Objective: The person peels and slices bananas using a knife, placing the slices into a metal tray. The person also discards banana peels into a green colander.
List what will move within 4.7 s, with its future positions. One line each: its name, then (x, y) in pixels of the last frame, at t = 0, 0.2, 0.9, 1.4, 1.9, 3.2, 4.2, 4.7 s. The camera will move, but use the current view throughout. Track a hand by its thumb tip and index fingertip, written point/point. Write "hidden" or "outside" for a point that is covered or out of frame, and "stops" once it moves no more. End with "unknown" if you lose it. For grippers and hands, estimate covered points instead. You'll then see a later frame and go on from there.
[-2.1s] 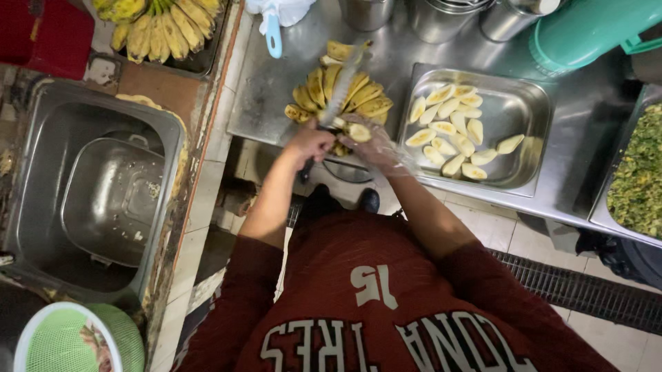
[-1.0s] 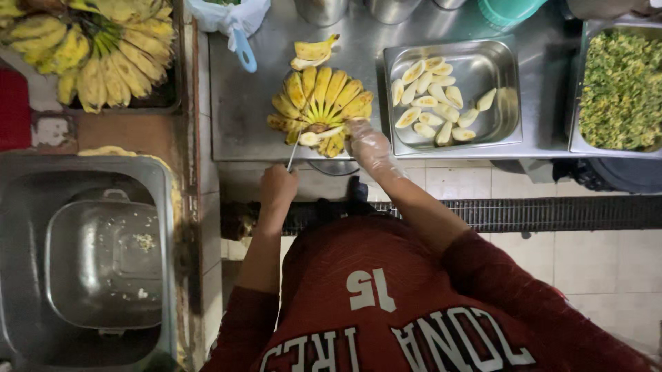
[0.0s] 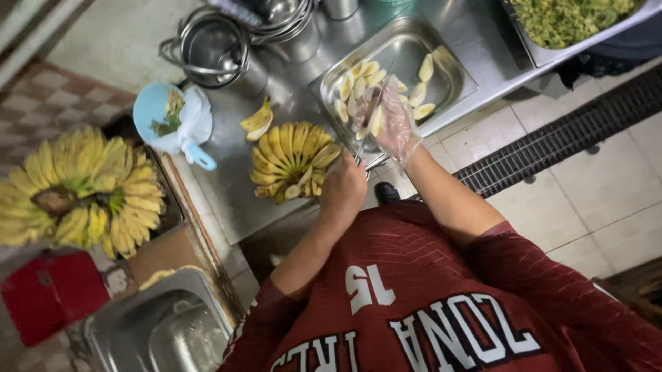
long serrated knife with black handle: (365, 134) (375, 126) (373, 77) (341, 127) (315, 144) (283, 147) (288, 164) (270, 180)
small bunch of yellow bananas: (294, 159) (294, 159) (294, 159) (294, 159) (294, 159) (281, 164) (285, 161) (284, 174)
left hand: (366, 163)/(347, 152) (373, 152)/(361, 152) (369, 117)/(355, 115) (346, 138)/(340, 143) (292, 161)/(294, 152) (296, 176)/(294, 177) (300, 202)/(275, 190) (288, 201)/(278, 193)
right hand: (396, 80)/(374, 96) (400, 73)/(382, 95) (406, 89)/(408, 83) (371, 142)/(368, 132) (357, 123)/(353, 103) (298, 146)/(294, 135) (290, 177)/(294, 170) (296, 184)/(291, 171)

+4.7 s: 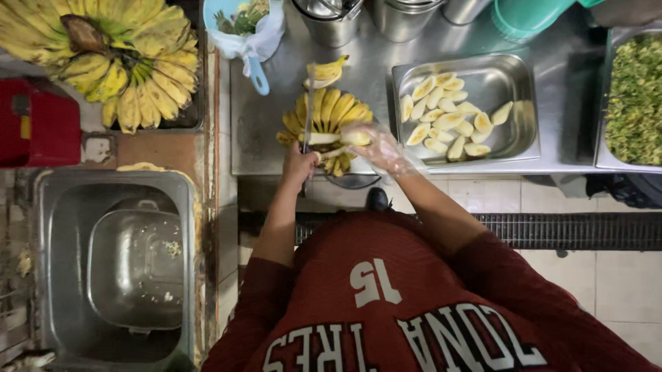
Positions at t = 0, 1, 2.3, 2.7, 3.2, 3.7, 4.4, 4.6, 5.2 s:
long serrated knife with black handle: (308, 126) (322, 132) (440, 124) (461, 92) (323, 116) (310, 125) (330, 140) (336, 107) (314, 131)
left hand: (315, 155)/(307, 143) (320, 154)/(309, 152) (462, 137)/(446, 131) (425, 127)/(418, 117) (324, 152)/(309, 138) (320, 147)/(315, 153) (320, 176)/(307, 150) (330, 150)/(313, 120) (319, 150)/(301, 130)
right hand: (343, 145)/(342, 130) (354, 138)/(362, 137) (496, 117)/(506, 114) (468, 126)/(468, 127) (349, 132)/(354, 114) (324, 145)/(320, 127) (325, 132)/(322, 113) (326, 137)/(321, 123) (349, 140)/(350, 120)

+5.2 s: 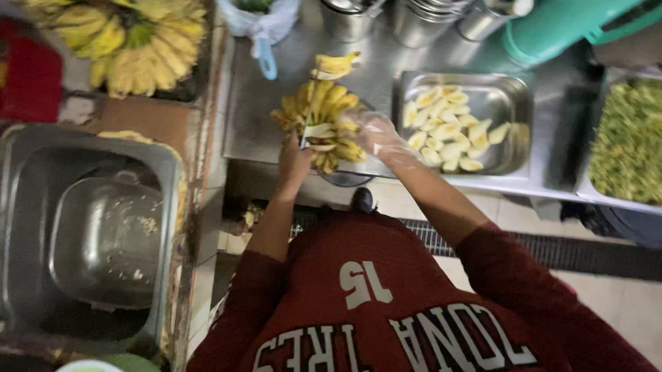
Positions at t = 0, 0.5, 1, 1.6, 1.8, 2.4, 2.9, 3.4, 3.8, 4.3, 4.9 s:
long serrated knife with black handle: (306, 126) (299, 119) (387, 112) (456, 135) (458, 122) (396, 137) (316, 106) (321, 106) (341, 100) (343, 90) (308, 104)
small bunch of yellow bananas: (319, 124) (316, 115) (328, 113) (328, 113) (328, 113) (328, 113) (321, 120) (339, 120) (344, 117) (345, 116) (337, 118)
peeled banana: (349, 126) (382, 121) (421, 115) (491, 118) (498, 97) hidden hidden hidden hidden hidden hidden
left hand: (310, 146)/(293, 124) (299, 156)/(279, 131) (378, 149)/(370, 124) (448, 153)/(441, 125) (452, 138)/(446, 113) (372, 147)/(369, 141) (320, 128)/(308, 113) (326, 126)/(325, 127) (326, 148)/(313, 112) (331, 127)/(317, 102) (312, 136)/(294, 116)
right hand: (341, 138)/(344, 118) (336, 131)/(333, 128) (453, 92)/(423, 100) (535, 95)/(496, 92) (556, 86)/(522, 75) (489, 119)/(492, 114) (339, 102)/(340, 98) (330, 118)/(323, 103) (333, 115)/(338, 110) (338, 116)/(343, 113) (358, 122)/(356, 100)

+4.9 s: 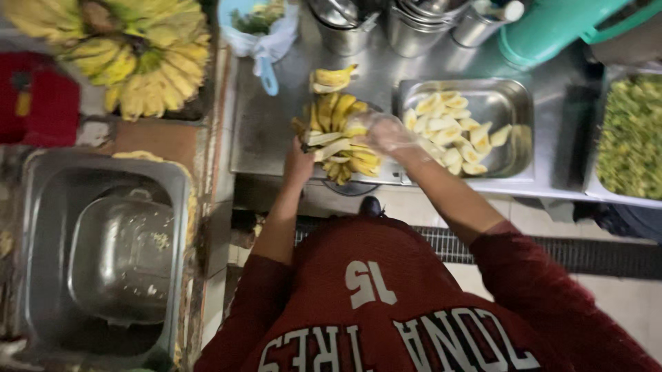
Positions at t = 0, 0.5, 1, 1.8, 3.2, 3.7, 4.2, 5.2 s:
long serrated knife with black handle: (308, 124) (323, 129) (383, 124) (460, 132) (337, 114) (331, 114) (314, 116) (337, 124)
peeled banana: (356, 130) (383, 126) (414, 121) (484, 118) hidden hidden hidden hidden
left hand: (313, 154)/(295, 136) (320, 162)/(305, 138) (370, 161)/(362, 137) (450, 159)/(447, 136) (329, 153)/(323, 160) (336, 140)/(336, 140) (320, 146)/(325, 143) (322, 171)/(309, 144)
right hand: (355, 141)/(352, 119) (352, 137)/(355, 136) (441, 98)/(414, 104) (529, 104)/(508, 95) (401, 112)/(399, 104) (357, 124)/(366, 106) (339, 132)/(331, 106) (327, 138)/(336, 127)

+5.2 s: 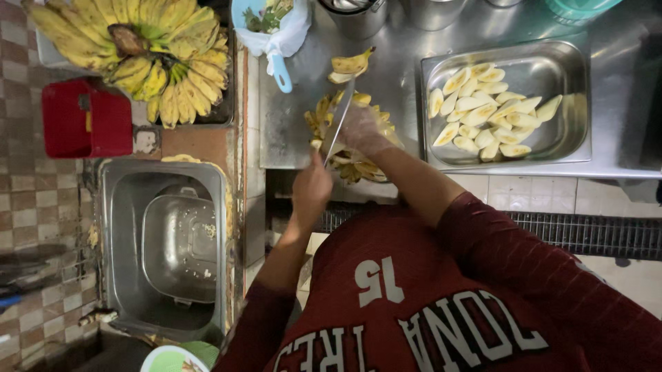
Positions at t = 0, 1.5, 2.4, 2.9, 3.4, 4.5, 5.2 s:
long serrated knife with black handle: (336, 124) (337, 145) (493, 125) (474, 128) (339, 113) (340, 118) (366, 98)
small bunch of yellow bananas: (350, 136) (364, 128) (364, 128) (364, 128) (364, 128) (352, 142) (361, 137)
peeled banana: hidden (394, 108) (521, 100) hidden hidden hidden hidden
left hand: (324, 172)/(310, 147) (340, 159)/(332, 151) (466, 156)/(452, 151) (443, 143)/(444, 131) (347, 152)/(343, 157) (340, 152)/(322, 135) (351, 135)/(339, 114)
right hand: (330, 137)/(340, 125) (383, 113)/(385, 102) (570, 80)/(525, 67) (519, 110)/(519, 86) (381, 92)/(379, 80) (340, 132)/(341, 123) (363, 125)/(362, 116)

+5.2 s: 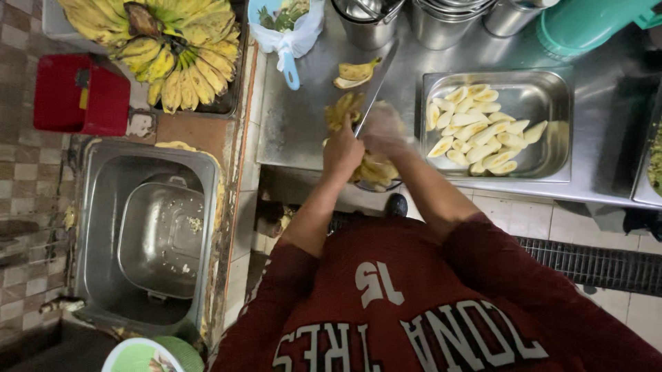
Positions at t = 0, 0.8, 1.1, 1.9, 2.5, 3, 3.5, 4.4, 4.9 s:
long serrated knife with black handle: (368, 103) (350, 145) (338, 156) (479, 129) (497, 124) (518, 121) (493, 92) (312, 145) (340, 103)
small bunch of yellow bananas: (361, 142) (375, 138) (370, 139) (386, 129) (386, 129) (386, 129) (386, 129) (371, 121) (372, 121)
left hand: (351, 139)/(341, 118) (352, 164)/(329, 145) (340, 175)/(331, 174) (455, 162)/(441, 155) (483, 149)/(479, 139) (512, 140)/(506, 131) (468, 124)/(463, 121) (316, 180)/(308, 178) (341, 147)/(322, 124)
right hand: (364, 130)/(364, 121) (375, 111)/(378, 107) (378, 112)/(377, 108) (536, 89)/(501, 96) (605, 107)/(574, 106) (574, 174)/(562, 172) (542, 133)/(533, 134) (327, 110)/(335, 105) (335, 120)/(335, 107)

